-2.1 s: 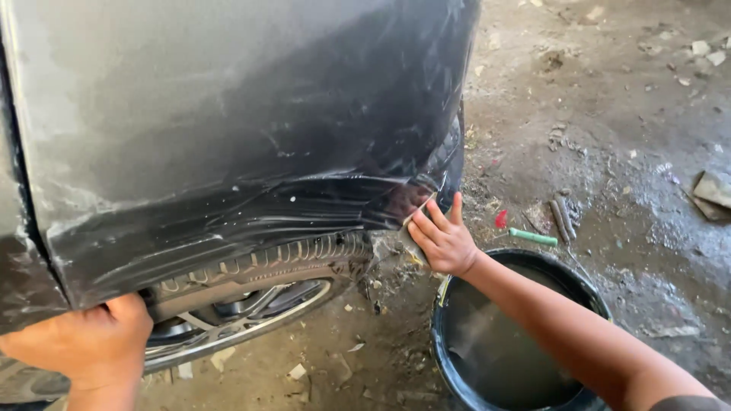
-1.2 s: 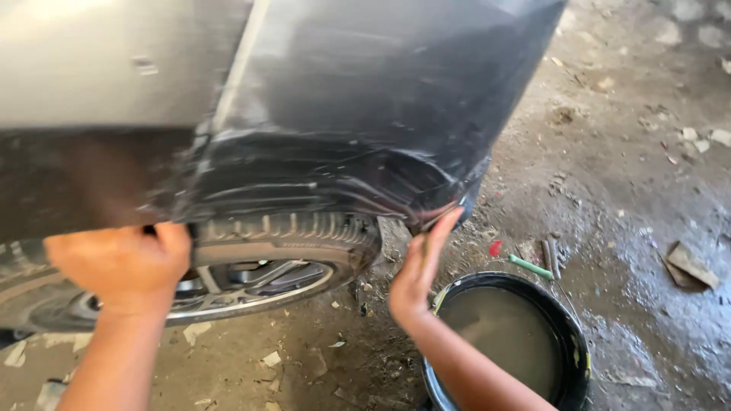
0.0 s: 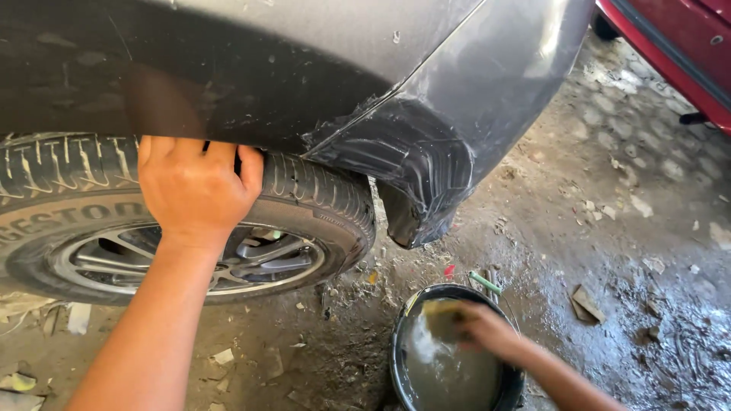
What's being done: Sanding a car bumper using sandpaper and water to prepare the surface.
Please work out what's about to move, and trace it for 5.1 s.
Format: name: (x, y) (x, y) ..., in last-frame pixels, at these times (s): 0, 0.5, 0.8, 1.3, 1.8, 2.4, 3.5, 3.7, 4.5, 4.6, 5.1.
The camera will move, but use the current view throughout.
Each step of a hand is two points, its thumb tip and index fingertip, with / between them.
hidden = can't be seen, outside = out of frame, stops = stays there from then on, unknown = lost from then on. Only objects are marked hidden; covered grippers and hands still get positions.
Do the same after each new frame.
gray sandpaper with yellow backing pad: (447, 319) (402, 110) (438, 235) (451, 330) (364, 107) (446, 337) (469, 177) (433, 167) (450, 188) (455, 195) (437, 181)
left hand: (241, 138)/(232, 126) (247, 132)/(238, 122) (249, 131)/(238, 116) (243, 141)/(236, 120) (249, 138)/(241, 121) (253, 134)/(244, 117) (251, 125)/(235, 121) (247, 125)/(238, 112) (258, 132)/(248, 113) (261, 132)/(247, 116) (270, 129)/(262, 118)
right hand: (459, 327)/(443, 317) (372, 143)/(361, 123) (452, 251)/(429, 239) (464, 333)/(446, 328) (369, 162)/(332, 128) (465, 355)/(448, 339) (431, 201)/(433, 188) (396, 207)/(395, 176) (406, 214)/(420, 193) (416, 217)/(427, 197) (393, 223)/(414, 184)

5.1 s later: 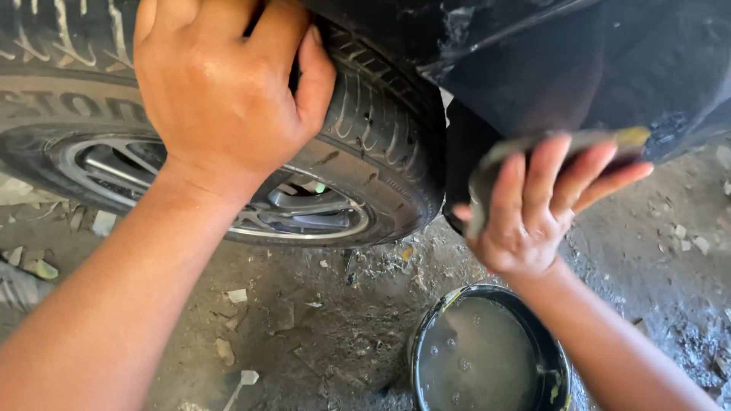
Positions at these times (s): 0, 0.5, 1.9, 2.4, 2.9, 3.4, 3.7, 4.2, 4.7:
gray sandpaper with yellow backing pad: (546, 166) (558, 158) (541, 182) (513, 147) (527, 185) (464, 329) (444, 343) (452, 334) (458, 343)
left hand: (312, 25)/(302, 0) (314, 30)/(298, 15) (307, 45)/(295, 10) (298, 43)/(291, 6) (286, 25)/outside (454, 348)/(435, 267) (413, 340)/(421, 287) (417, 325)/(417, 284) (423, 338)/(424, 291)
right hand: (458, 209)/(509, 162) (470, 196)/(508, 158) (474, 194)/(507, 175) (456, 165)/(461, 136) (473, 205)/(490, 170) (508, 321)/(478, 312) (486, 340)/(456, 322) (476, 340)/(474, 329) (496, 347)/(462, 332)

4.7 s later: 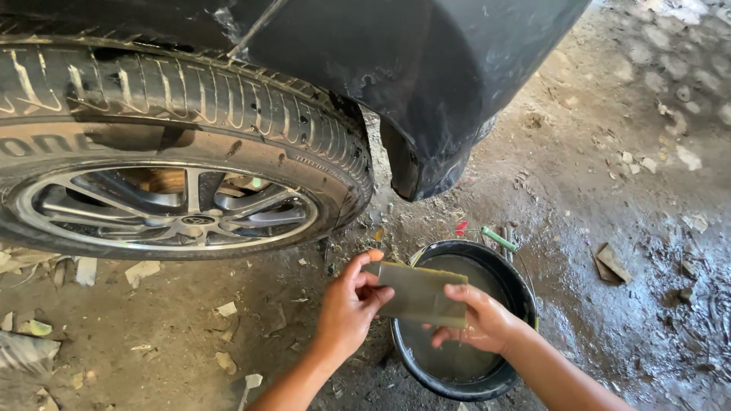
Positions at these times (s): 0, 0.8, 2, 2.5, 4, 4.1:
gray sandpaper with yellow backing pad: (420, 293) (438, 283) (452, 135) (435, 135) (440, 149) (437, 145)
left hand: (388, 296)/(382, 256) (278, 86)/(270, 78) (277, 77)/(268, 72) (278, 79)/(267, 72) (265, 75)/(246, 93) (268, 75)/(250, 93)
right hand: (452, 289)/(425, 286) (454, 294)/(429, 269) (395, 173)/(408, 137) (389, 173)/(399, 132) (404, 173)/(404, 147) (419, 174)/(411, 149)

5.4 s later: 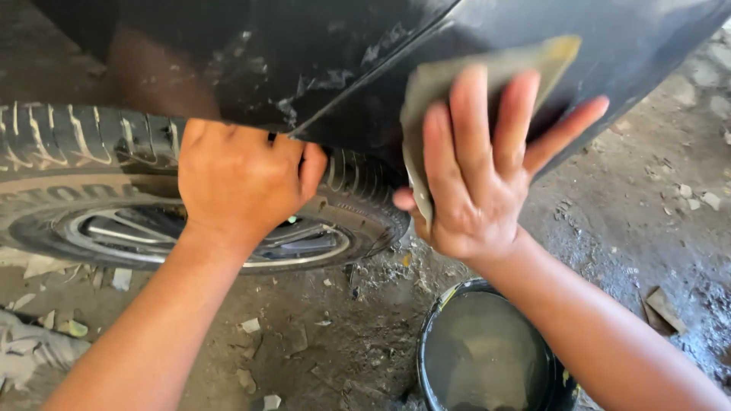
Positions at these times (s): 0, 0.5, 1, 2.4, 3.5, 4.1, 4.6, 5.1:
gray sandpaper with yellow backing pad: (480, 108) (490, 111) (459, 153) (453, 180) (474, 311) (497, 291) (459, 235) (472, 234)
left hand: (298, 131)/(290, 126) (313, 133)/(297, 135) (296, 133)/(283, 135) (321, 137)/(309, 101) (294, 125)/(290, 119) (311, 127)/(302, 106) (329, 134)/(327, 91) (325, 143)/(314, 126)
right hand: (388, 188)/(421, 103) (588, 113)/(529, 97) (423, 169)/(412, 162) (409, 204)/(428, 178) (481, 331)/(470, 310) (505, 305)/(491, 275) (439, 242)/(475, 225) (449, 241)/(486, 223)

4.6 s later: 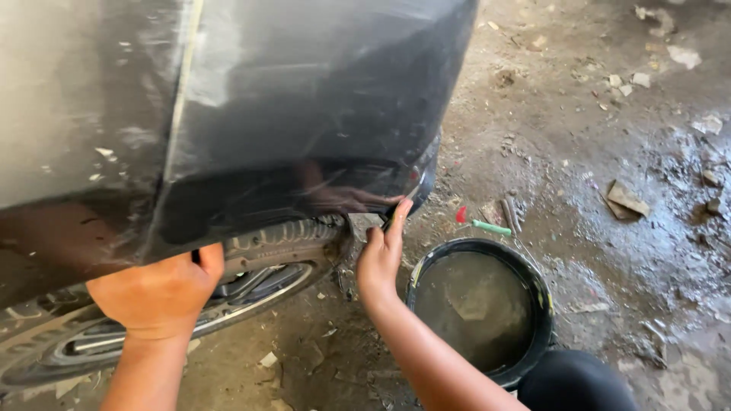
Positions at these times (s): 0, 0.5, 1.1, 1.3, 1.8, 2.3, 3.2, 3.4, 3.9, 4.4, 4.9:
gray sandpaper with yellow backing pad: (392, 217) (397, 214) (387, 198) (378, 185) (400, 197) (403, 191) (379, 203) (377, 210) (440, 248) (430, 267) (455, 273)
left hand: (191, 206)/(169, 176) (196, 212)/(180, 202) (179, 251)/(167, 268) (174, 265)/(162, 279) (172, 276)/(162, 282) (176, 260)/(166, 262) (153, 221)/(139, 213) (147, 204)/(130, 192) (151, 183)/(122, 148) (175, 221)/(164, 195) (162, 228)/(149, 204)
right hand: (375, 230)/(404, 202) (378, 229)/(408, 200) (353, 220)/(394, 179) (352, 208)/(394, 165) (401, 195)/(414, 177) (403, 180)/(409, 172) (394, 177)/(395, 174) (393, 184)/(401, 178) (455, 255)/(444, 253) (452, 287)/(436, 254) (464, 297)/(456, 279)

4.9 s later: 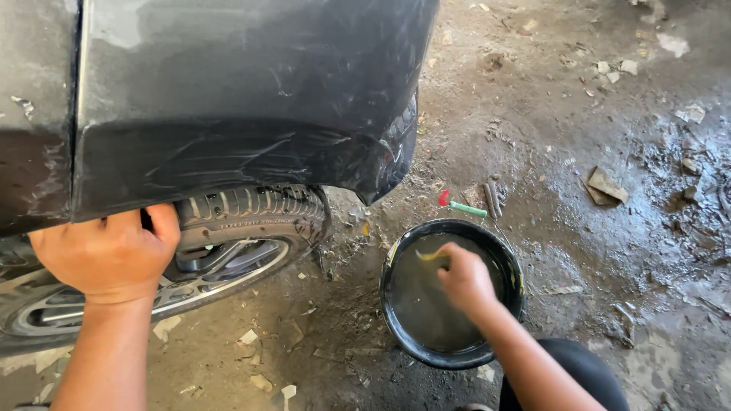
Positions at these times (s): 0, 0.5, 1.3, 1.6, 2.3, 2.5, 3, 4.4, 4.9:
gray sandpaper with yellow backing pad: (434, 253) (433, 303) (414, 246) (404, 212) (376, 173) (378, 181) (387, 177) (365, 177) (387, 188)
left hand: (133, 191)/(119, 167) (143, 191)/(128, 154) (146, 186)/(124, 160) (131, 186)/(111, 164) (173, 184)/(164, 174) (167, 178)/(157, 169) (153, 186)/(141, 177) (154, 195)/(147, 192) (157, 167)/(137, 138)
right hand: (441, 276)/(435, 259) (427, 296)/(424, 291) (425, 251)/(420, 241) (400, 209)/(414, 183) (354, 194)/(396, 147) (358, 209)/(396, 156) (384, 185)/(376, 182) (340, 200)/(357, 174) (365, 210)/(374, 194)

